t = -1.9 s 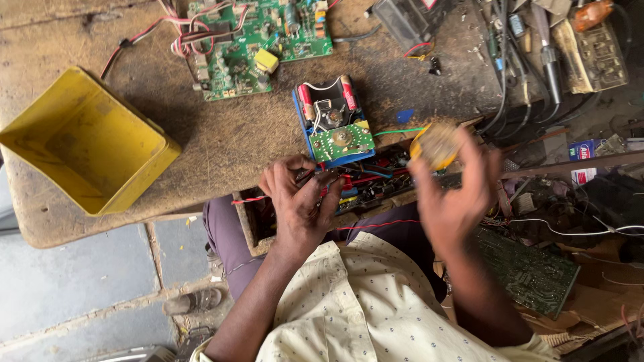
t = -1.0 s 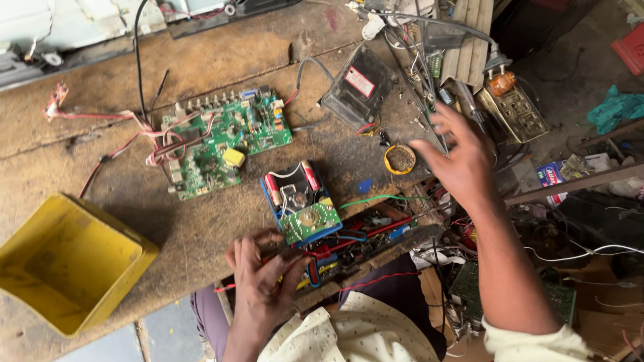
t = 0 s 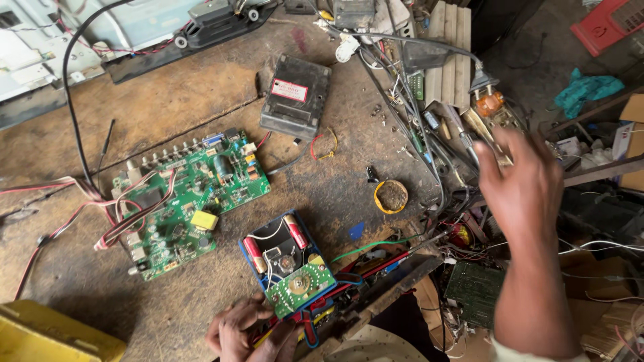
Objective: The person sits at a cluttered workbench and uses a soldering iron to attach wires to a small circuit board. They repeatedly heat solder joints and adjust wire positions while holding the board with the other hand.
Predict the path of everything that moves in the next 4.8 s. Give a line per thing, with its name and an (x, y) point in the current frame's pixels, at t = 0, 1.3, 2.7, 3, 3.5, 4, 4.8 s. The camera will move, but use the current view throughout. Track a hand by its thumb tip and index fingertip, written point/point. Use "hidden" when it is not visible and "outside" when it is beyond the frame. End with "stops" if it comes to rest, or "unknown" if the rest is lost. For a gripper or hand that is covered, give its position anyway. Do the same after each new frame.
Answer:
soldering iron: (469, 143) (465, 167) (471, 159) (469, 158) (470, 162) (473, 165) (467, 166)
left hand: (303, 317)/(278, 314) (307, 333)/(286, 326) (304, 335)/(292, 328) stops
right hand: (482, 147)/(496, 133) (485, 177)/(491, 158) (489, 172)/(497, 162) (487, 168)/(494, 159) (495, 179)/(501, 167) (500, 195)/(503, 180) (487, 182)/(497, 175)

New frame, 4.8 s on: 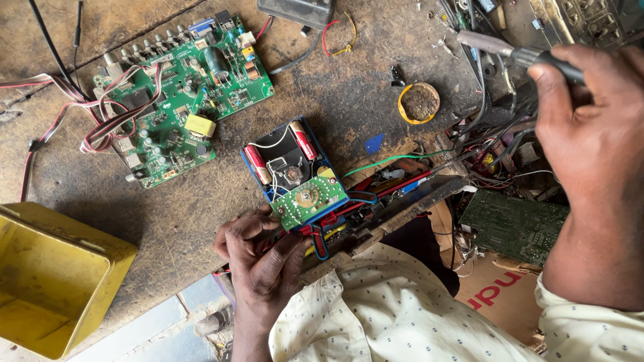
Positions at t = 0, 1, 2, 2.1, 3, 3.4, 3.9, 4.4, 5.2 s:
soldering iron: (523, 56) (535, 46) (536, 134) (536, 140) (434, 211) (432, 214) (433, 233) (427, 232) (416, 240)
thin red wire: (222, 273) (227, 270) (218, 277) (217, 277) (220, 287) (220, 283) (221, 279) (222, 279) (227, 280)
left hand: (310, 246)/(300, 236) (312, 240)/(300, 232) (309, 241)/(293, 233) (311, 242)/(295, 233) (308, 247)/(299, 238) (309, 244)/(300, 237) (312, 240)/(302, 238) (313, 238)/(305, 235) (314, 230)/(304, 229)
right hand: (546, 79)/(563, 68) (553, 58)/(571, 46) unknown

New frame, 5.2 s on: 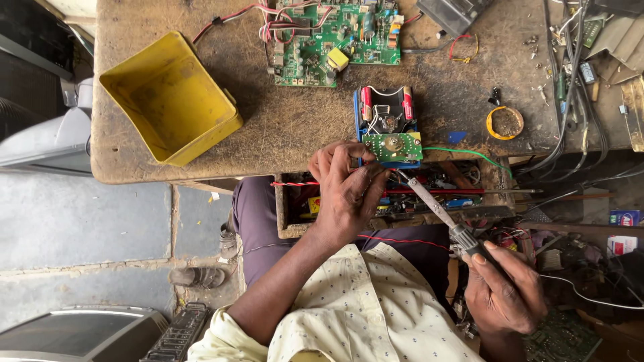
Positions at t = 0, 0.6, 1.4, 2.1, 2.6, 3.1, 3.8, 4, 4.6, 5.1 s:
soldering iron: (462, 236) (463, 235) (459, 238) (456, 235) (458, 231) (463, 229) (463, 228) (462, 227) (595, 237) (457, 162)
left hand: (387, 177)/(384, 167) (388, 177)/(382, 168) (387, 179)/(384, 171) (386, 179)/(383, 170) (384, 181)/(383, 171) (384, 182)/(383, 175) (383, 182)/(380, 172) (383, 181)/(379, 173) (376, 180)/(374, 166) (372, 177)/(369, 164)
right hand: (468, 252)/(478, 253) (469, 253)/(477, 255) (466, 255)/(469, 260) (461, 253)/(470, 256) (466, 249)/(478, 249) (475, 245)/(493, 238) (478, 247)/(497, 236) (476, 247)/(496, 235) (578, 249)/(560, 234) (404, 174)/(435, 162)

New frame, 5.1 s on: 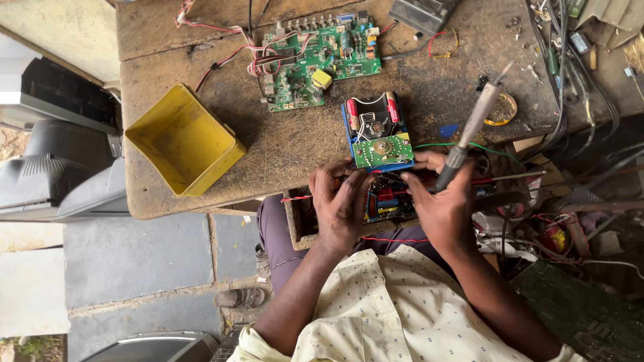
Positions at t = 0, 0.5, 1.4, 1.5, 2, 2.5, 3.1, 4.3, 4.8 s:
soldering iron: (457, 156) (463, 170) (485, 155) (484, 155) (481, 153) (483, 153) (478, 156) stops
thin red wire: (303, 198) (294, 200) (293, 209) (293, 209) (289, 207) (287, 210) (292, 204) (286, 208) (286, 207)
left hand: (372, 182)/(365, 170) (364, 176)/(357, 164) (368, 165)/(362, 163) (368, 165)/(363, 165) (364, 159)/(362, 160) (358, 160)/(359, 154) (373, 170)/(372, 151) (362, 169)/(361, 160) (362, 159)/(355, 153)
right hand: (406, 175)/(434, 158) (405, 167)/(440, 165) (419, 161)/(452, 161) (416, 162)/(452, 161) (411, 161)/(446, 154) (418, 160)/(453, 157) (414, 161)/(447, 153) stops

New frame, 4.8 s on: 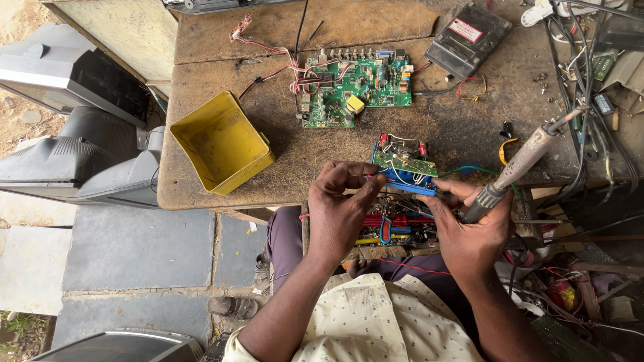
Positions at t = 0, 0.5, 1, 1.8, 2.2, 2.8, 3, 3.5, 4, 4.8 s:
soldering iron: (490, 196) (492, 196) (490, 196) (490, 196) (491, 197) (491, 196) (490, 195) (490, 191) (488, 188) (548, 211)
thin red wire: (305, 215) (303, 217) (384, 174) (371, 173) (372, 173) (308, 218) (309, 218) (310, 218) (312, 217) (310, 211)
right hand: (431, 194)/(462, 186) (431, 193)/(461, 187) (431, 194)/(461, 187) (432, 195)/(463, 189) (432, 196)/(461, 188) (429, 197)/(457, 188) (427, 198)/(455, 187) (427, 197)/(458, 189) (427, 197)/(458, 186) (539, 233)/(556, 224)

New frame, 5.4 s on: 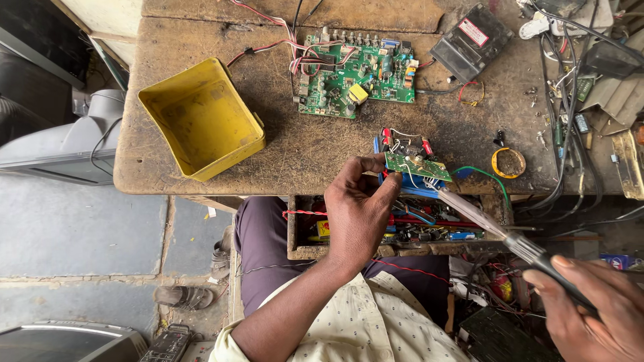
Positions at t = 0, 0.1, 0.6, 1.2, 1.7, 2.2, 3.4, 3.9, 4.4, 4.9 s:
soldering iron: (521, 245) (515, 243) (510, 236) (510, 235) (501, 240) (491, 244) (484, 248) stops
right hand: (536, 278)/(563, 254) (532, 278)/(556, 250) (529, 275)/(549, 235) (525, 271)/(544, 238) (511, 272)/(528, 250) (501, 290)/(511, 252) (494, 291)/(500, 266) (496, 290)/(505, 260) (494, 285)/(503, 260) (494, 290)/(500, 263)

